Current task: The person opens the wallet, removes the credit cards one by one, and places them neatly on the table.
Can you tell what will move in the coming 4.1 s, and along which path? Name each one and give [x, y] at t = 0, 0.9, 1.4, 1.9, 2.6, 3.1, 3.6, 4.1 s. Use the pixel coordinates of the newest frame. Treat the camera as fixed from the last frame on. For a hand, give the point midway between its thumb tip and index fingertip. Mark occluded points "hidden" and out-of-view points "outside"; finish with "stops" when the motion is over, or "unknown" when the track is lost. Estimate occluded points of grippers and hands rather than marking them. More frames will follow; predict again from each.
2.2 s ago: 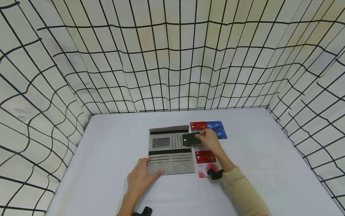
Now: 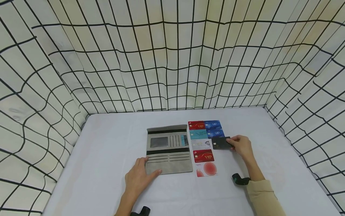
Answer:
right hand: [221, 140] [220, 141] [219, 141] [218, 141] [216, 136] [210, 135] [202, 134] [193, 134]

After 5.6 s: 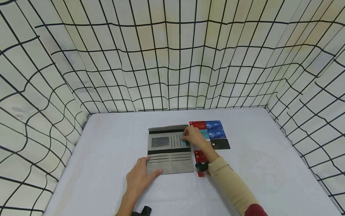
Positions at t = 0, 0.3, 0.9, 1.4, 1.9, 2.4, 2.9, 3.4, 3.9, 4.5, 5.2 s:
turquoise VIP card: [185, 142] [186, 142] [185, 142] [185, 140] [187, 140] [187, 140] [189, 139] [191, 138] [194, 137] [200, 136] [209, 139]
right hand: [176, 136] [176, 137] [177, 136] [179, 136] [181, 135] [181, 137] [184, 136] [188, 136] [193, 134] [200, 134] [210, 138]

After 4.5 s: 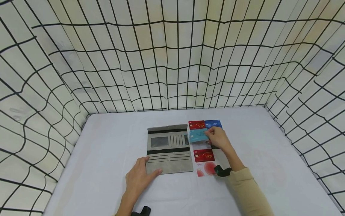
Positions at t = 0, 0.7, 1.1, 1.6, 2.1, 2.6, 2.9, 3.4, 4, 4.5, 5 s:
turquoise VIP card: [199, 136] [208, 138] [215, 143] [222, 149] [225, 155] stops
right hand: [199, 133] [209, 137] [216, 142] [223, 147] [226, 152] [225, 154] [225, 154] [224, 154] [218, 144] [208, 140] [198, 136]

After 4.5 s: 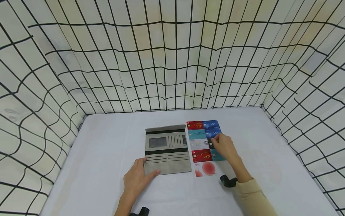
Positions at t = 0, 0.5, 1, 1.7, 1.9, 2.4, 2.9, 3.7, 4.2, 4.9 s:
right hand: [206, 140] [196, 136] [187, 135] [180, 136] [178, 136] [176, 138] [177, 136] [180, 135] [184, 136] [191, 136]

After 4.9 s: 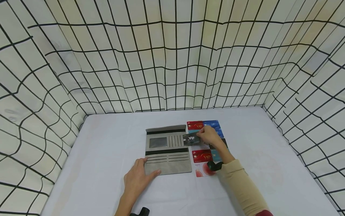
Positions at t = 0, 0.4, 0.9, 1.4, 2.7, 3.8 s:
dark gray VIP card: [192, 139] [193, 139] [198, 138] [205, 139] [225, 154] [227, 168]
right hand: [191, 136] [193, 134] [198, 132] [205, 135] [227, 151] [228, 163]

